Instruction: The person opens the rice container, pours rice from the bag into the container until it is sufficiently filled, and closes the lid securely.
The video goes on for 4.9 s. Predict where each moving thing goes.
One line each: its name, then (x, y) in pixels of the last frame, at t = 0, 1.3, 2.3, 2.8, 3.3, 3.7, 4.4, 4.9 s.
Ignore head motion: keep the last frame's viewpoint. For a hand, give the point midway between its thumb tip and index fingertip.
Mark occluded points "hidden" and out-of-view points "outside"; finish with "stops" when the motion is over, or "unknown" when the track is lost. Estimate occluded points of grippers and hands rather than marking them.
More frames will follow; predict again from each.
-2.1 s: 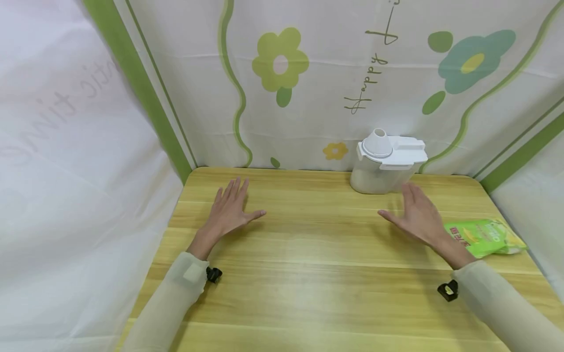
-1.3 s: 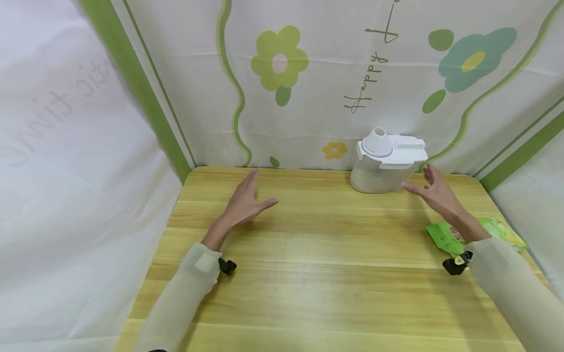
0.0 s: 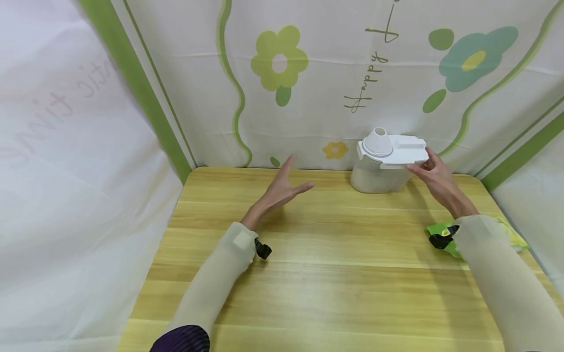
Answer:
white lidded rice container: (386, 163) (371, 163) (353, 164) (346, 165) (340, 166) (331, 167) (315, 175) (304, 182)
left hand: (303, 167) (319, 161) (333, 154) (329, 153) (324, 154) (315, 156) (297, 167) (286, 174)
right hand: (419, 154) (393, 157) (378, 158) (366, 159) (361, 158) (351, 159) (335, 167) (325, 174)

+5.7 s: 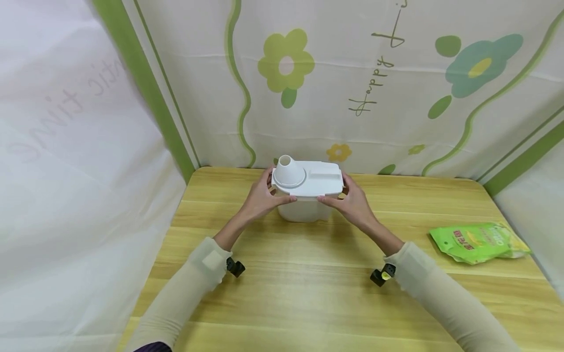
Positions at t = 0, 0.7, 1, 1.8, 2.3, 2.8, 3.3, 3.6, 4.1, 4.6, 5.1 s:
right hand: (328, 182) (332, 184) (339, 184) (343, 184) (342, 184) (341, 183) (348, 183) (346, 183) (338, 177) (330, 180) (334, 184)

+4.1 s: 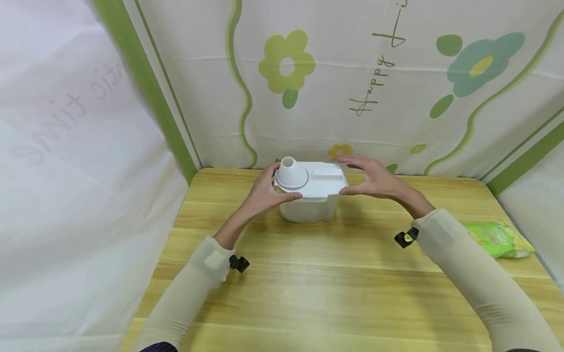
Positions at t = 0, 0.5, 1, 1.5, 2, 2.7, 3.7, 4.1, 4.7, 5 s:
left hand: (291, 179) (293, 179) (289, 172) (289, 170) (291, 167) (295, 163) (303, 175) stops
right hand: (339, 177) (331, 180) (335, 185) (339, 190) (336, 197) (333, 200) (333, 190) (330, 191) (337, 184) (338, 181)

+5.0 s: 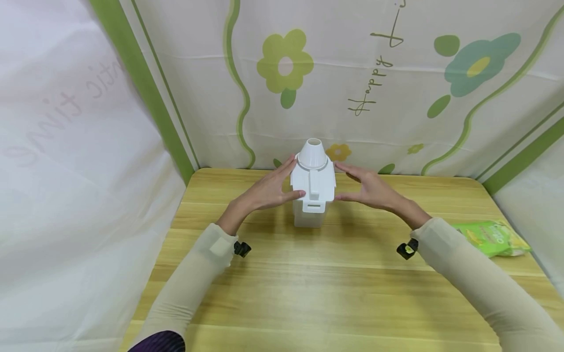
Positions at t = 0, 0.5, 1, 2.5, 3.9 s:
right hand: (336, 181) (335, 179) (334, 178) (337, 177) (335, 161)

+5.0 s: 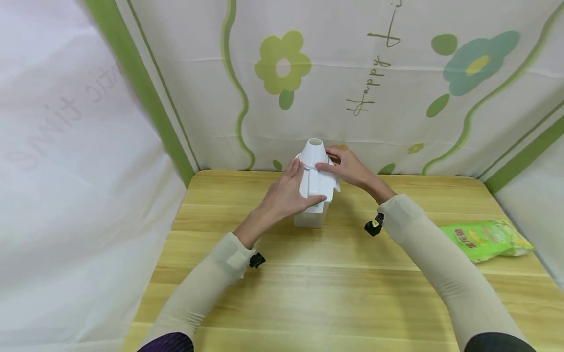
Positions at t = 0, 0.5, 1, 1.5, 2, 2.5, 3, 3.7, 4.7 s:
left hand: (313, 178) (304, 177) (294, 174) (288, 167) (290, 171) (289, 171) (293, 171) (302, 174) (302, 175)
right hand: (318, 157) (328, 160) (336, 169) (341, 180) (343, 171) (341, 175) (345, 176) (345, 176) (349, 178)

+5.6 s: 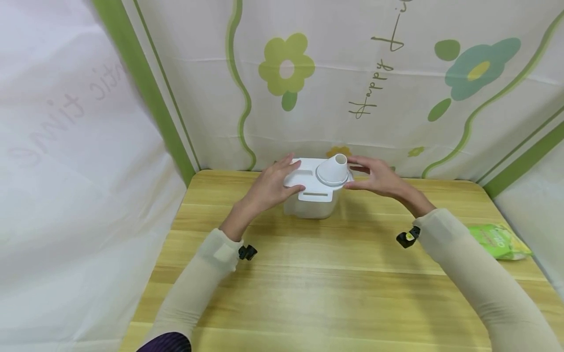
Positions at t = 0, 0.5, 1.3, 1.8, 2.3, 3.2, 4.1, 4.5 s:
left hand: (302, 176) (304, 176) (297, 167) (298, 166) (299, 162) (307, 185) (302, 182) (302, 183)
right hand: (345, 172) (335, 174) (343, 181) (344, 190) (337, 199) (334, 190) (328, 192) (335, 186)

